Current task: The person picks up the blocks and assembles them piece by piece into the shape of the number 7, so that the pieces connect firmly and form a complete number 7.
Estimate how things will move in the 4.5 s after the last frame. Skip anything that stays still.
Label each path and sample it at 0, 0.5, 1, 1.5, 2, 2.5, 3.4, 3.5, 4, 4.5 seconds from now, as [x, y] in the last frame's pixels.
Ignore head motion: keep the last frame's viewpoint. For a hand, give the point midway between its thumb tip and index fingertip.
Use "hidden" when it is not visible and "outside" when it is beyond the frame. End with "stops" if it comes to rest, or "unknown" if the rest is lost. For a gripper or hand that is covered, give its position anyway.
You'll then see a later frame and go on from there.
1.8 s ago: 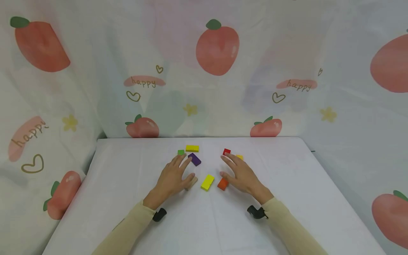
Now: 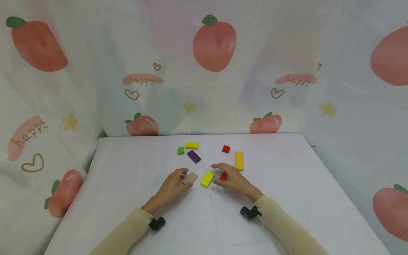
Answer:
natural wood block: [190, 178] [190, 179] [190, 179] [190, 179] [190, 179] [190, 180] [196, 183] [197, 183] [202, 186] [204, 185]
bright yellow block: [207, 179] [207, 179] [207, 180] [207, 180] [208, 180] [208, 181] [213, 174] stops
left hand: [198, 177] [198, 178] [197, 180] [197, 180] [197, 180] [197, 181] [203, 185] [204, 186] [209, 188] [211, 188]

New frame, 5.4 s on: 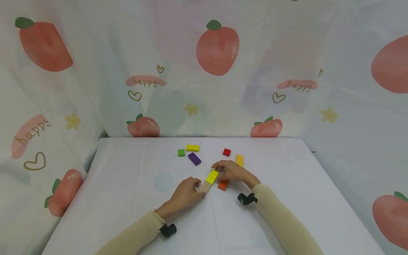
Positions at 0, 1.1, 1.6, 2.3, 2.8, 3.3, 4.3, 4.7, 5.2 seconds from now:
right hand: [221, 173] [220, 174] [219, 173] [218, 173] [218, 174] [224, 173] [232, 179] stops

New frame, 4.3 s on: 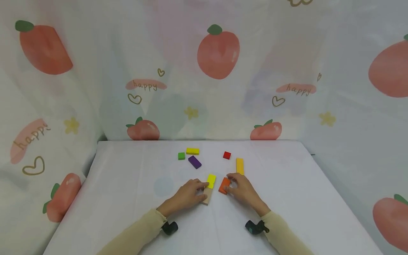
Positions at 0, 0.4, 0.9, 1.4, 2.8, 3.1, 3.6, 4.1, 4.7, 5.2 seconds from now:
orange block: [224, 186] [225, 186] [225, 185] [225, 186] [226, 175] [226, 173] [224, 171] [222, 169] [218, 168] [216, 167]
right hand: [232, 182] [232, 183] [233, 182] [233, 183] [235, 171] [234, 169] [233, 166] [230, 164] [228, 164] [225, 164]

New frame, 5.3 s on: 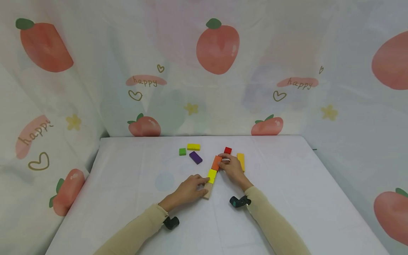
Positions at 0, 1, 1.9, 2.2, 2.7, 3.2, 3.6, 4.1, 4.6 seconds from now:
left hand: [216, 185] [216, 185] [216, 186] [217, 185] [219, 175] stops
right hand: [225, 160] [224, 161] [224, 163] [224, 163] [224, 163] [224, 163] [226, 163] [234, 157] [243, 156]

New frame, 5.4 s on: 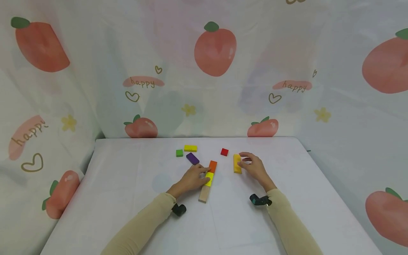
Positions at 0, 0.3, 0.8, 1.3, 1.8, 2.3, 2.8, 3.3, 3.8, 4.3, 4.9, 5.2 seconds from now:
long golden-yellow block: [237, 164] [237, 164] [237, 164] [238, 164] [239, 165] [238, 164] [238, 164] [237, 159] [233, 154] [228, 152] [223, 152] [221, 152]
right hand: [246, 158] [246, 158] [245, 158] [245, 161] [246, 160] [247, 159] [247, 158] [247, 152] [242, 149] [237, 147] [232, 147] [231, 147]

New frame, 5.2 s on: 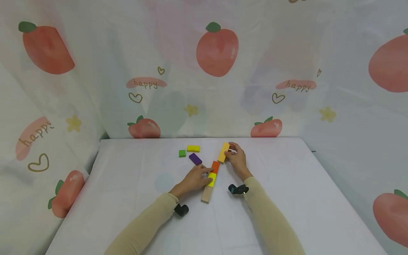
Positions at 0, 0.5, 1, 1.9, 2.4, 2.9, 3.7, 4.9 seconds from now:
natural wood block: [207, 195] [207, 195] [207, 195] [207, 195] [207, 195] [207, 195] [207, 198] [207, 204]
long golden-yellow block: [224, 152] [221, 152] [220, 152] [219, 154] [219, 154] [218, 155] [218, 156] [218, 160]
right hand: [234, 147] [231, 147] [230, 147] [229, 150] [228, 152] [228, 152] [228, 154] [227, 158]

